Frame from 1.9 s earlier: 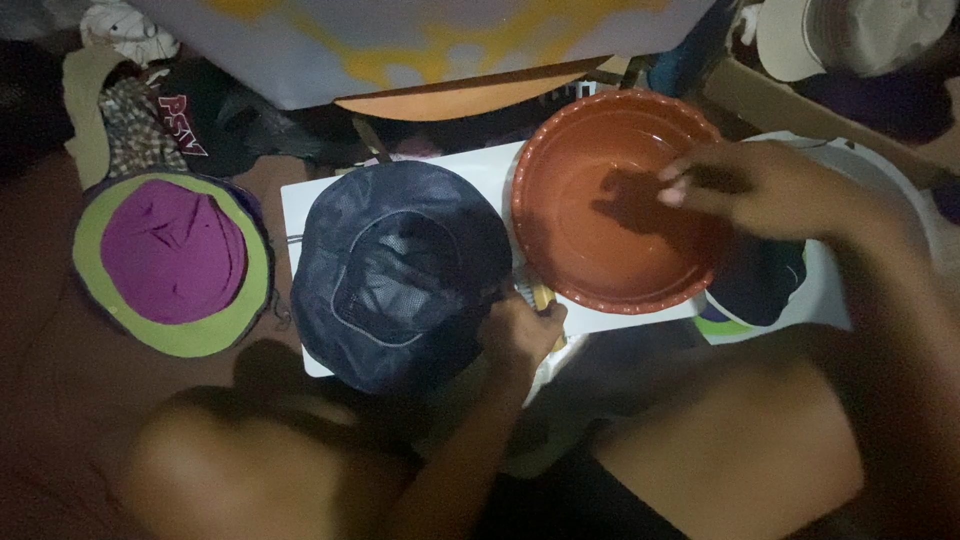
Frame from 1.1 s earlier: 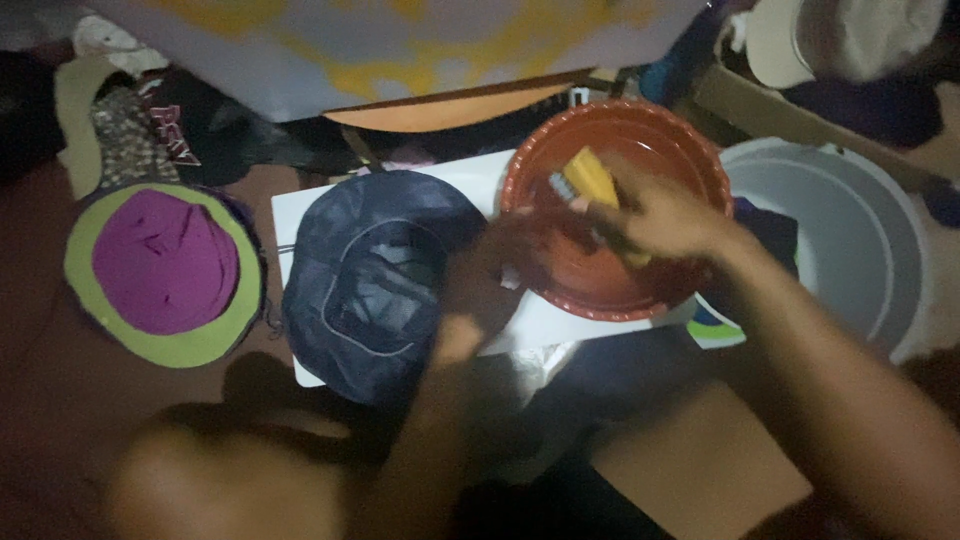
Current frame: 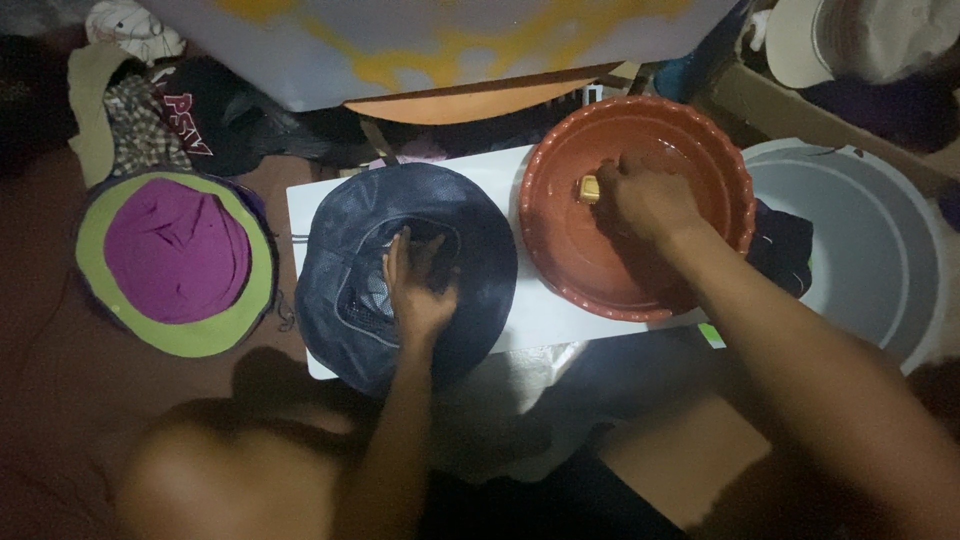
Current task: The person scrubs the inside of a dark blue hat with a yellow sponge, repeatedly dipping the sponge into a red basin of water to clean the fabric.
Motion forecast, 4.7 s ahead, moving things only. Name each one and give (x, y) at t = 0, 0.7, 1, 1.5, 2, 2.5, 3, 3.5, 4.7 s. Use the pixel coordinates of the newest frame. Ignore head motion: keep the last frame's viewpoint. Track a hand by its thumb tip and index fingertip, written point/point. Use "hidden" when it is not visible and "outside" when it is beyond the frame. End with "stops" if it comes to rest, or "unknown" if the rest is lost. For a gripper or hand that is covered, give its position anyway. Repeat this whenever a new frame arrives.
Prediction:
yellow scrub brush: (603, 191) (617, 156) (648, 125) (669, 115) (642, 146) (492, 280) (487, 221) (442, 355) (469, 284)
right hand: (618, 202)/(604, 168) (618, 157)/(618, 126) (648, 146)/(636, 109) (676, 130)/(660, 85) (642, 152)/(629, 117) (501, 290)/(492, 257) (482, 231)/(499, 199) (452, 377)/(444, 343) (472, 301)/(472, 264)

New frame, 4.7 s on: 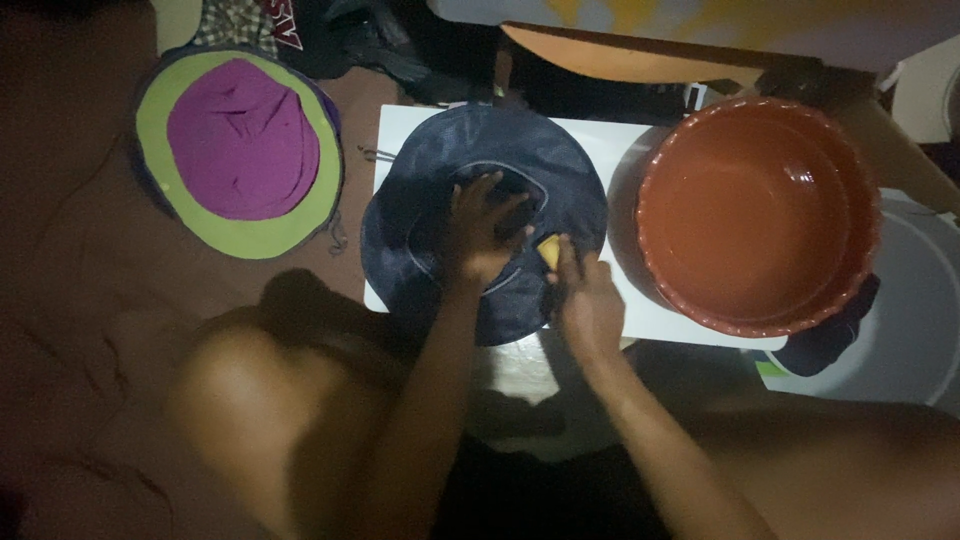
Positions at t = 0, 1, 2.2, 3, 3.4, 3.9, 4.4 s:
yellow scrub brush: (555, 256) (518, 288) (538, 278) (495, 316) (503, 314) (571, 244) (575, 243)
right hand: (554, 275)/(564, 236) (521, 309)/(526, 285) (543, 293)/(546, 254) (508, 337)/(517, 324) (521, 318)/(518, 327) (563, 260)/(584, 225) (572, 259)/(591, 227)

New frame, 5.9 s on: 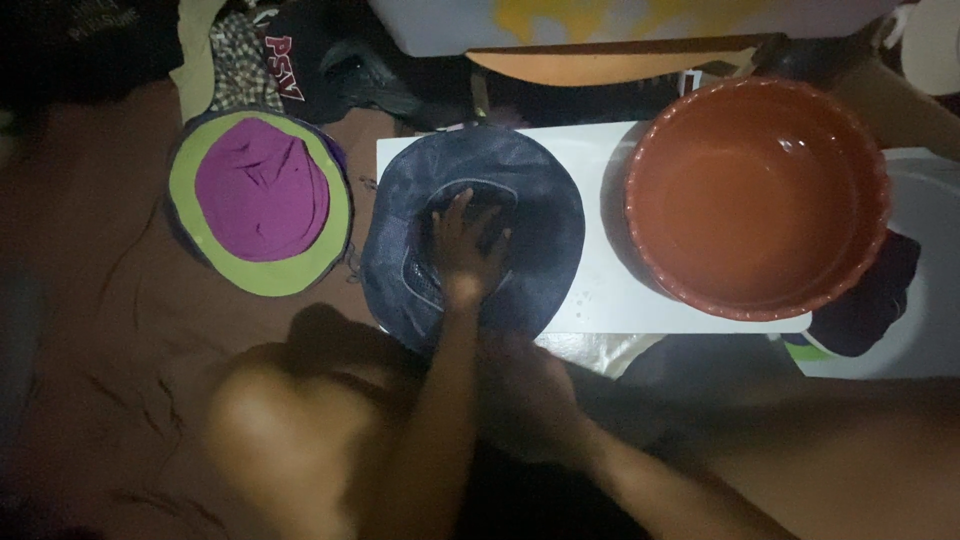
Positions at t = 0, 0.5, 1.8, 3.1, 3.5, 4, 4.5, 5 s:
yellow scrub brush: hidden (538, 270) (509, 309) (516, 300) (538, 268) (498, 318) (528, 285) (527, 280)
right hand: (485, 385)/(482, 372) (549, 291)/(559, 273) (516, 318)/(525, 319) (532, 331)/(533, 315) (539, 281)/(552, 261) (510, 332)/(519, 324) (533, 302)/(541, 284) (530, 291)/(541, 294)

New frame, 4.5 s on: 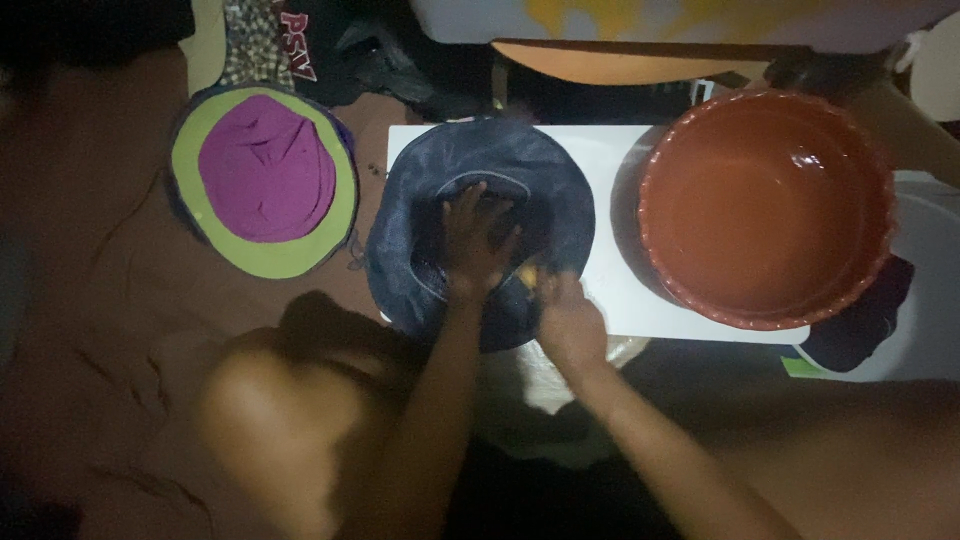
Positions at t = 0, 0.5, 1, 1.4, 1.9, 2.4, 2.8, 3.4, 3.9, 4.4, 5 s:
yellow scrub brush: (534, 280) (538, 274) (536, 275) (528, 303) (524, 319) (532, 303) (535, 292) (563, 247) (562, 254) (569, 244) (542, 286)
left hand: (519, 224)/(511, 202) (526, 231)/(521, 194) (507, 270)/(511, 204) (504, 250)/(521, 201) (504, 250)/(518, 214) (499, 250)/(518, 209) (501, 257)/(519, 205) (500, 257)/(523, 199) (502, 266)/(519, 204) (517, 279)/(517, 201) (512, 264)/(521, 194)
right hand: (539, 298)/(547, 281) (541, 285)/(550, 289) (549, 294)/(539, 266) (549, 331)/(528, 293) (540, 351)/(520, 314) (535, 324)/(536, 295) (555, 322)/(537, 282) (580, 286)/(570, 230) (569, 287)/(566, 235) (581, 289)/(575, 225) (559, 315)/(555, 286)

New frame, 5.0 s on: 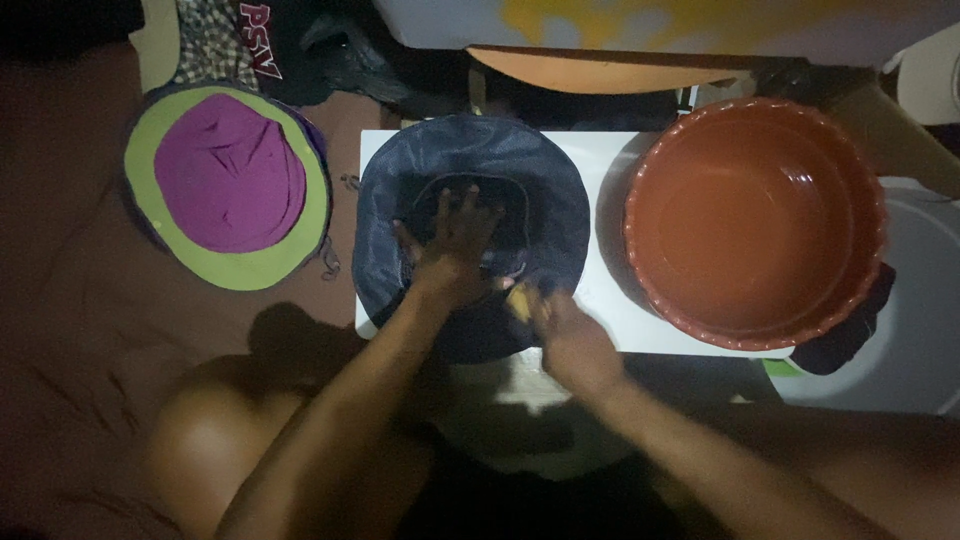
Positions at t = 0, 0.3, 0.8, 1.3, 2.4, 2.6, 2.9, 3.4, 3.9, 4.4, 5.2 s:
yellow scrub brush: (525, 305) (545, 282) (551, 278) (552, 270) (562, 261) (501, 345) (549, 274) (550, 276) (551, 276) (543, 283) (520, 316)
left hand: (493, 281)/(502, 209) (519, 293)/(503, 210) (517, 294)/(501, 211) (486, 310)/(499, 225) (488, 305)/(501, 224) (487, 277)/(500, 225) (500, 304)/(501, 218) (500, 301)/(502, 221) (501, 300)/(504, 218) (500, 295)/(500, 222) (496, 294)/(495, 219)
right hand: (542, 336)/(538, 304) (559, 322)/(553, 275) (567, 310)/(562, 266) (560, 307)/(562, 255) (559, 294)/(563, 255) (503, 356)/(504, 340) (561, 322)/(561, 258) (561, 309)/(562, 273) (564, 315)/(563, 262) (556, 326)/(553, 272) (540, 342)/(539, 310)

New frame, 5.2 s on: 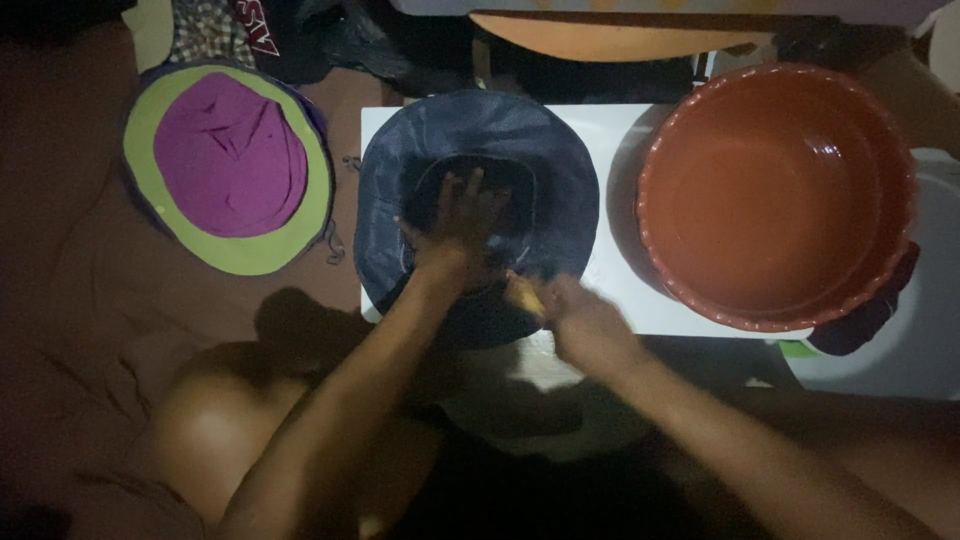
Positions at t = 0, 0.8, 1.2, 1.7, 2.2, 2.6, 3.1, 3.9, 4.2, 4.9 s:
yellow scrub brush: (528, 297) (522, 308) (561, 251) (566, 245) (573, 237) (530, 275) (517, 280) (513, 302) (555, 246) (516, 313)
left hand: (503, 275)/(501, 198) (515, 257)/(507, 189) (512, 258)/(510, 189) stops
right hand: (549, 324)/(548, 291) (531, 320)/(536, 311) (569, 294)/(573, 233) (573, 295)/(574, 223) (573, 277)/(582, 220) (549, 314)/(540, 256) (550, 313)/(538, 293) (527, 335)/(528, 311) (575, 285)/(571, 245) (529, 319)/(536, 323)

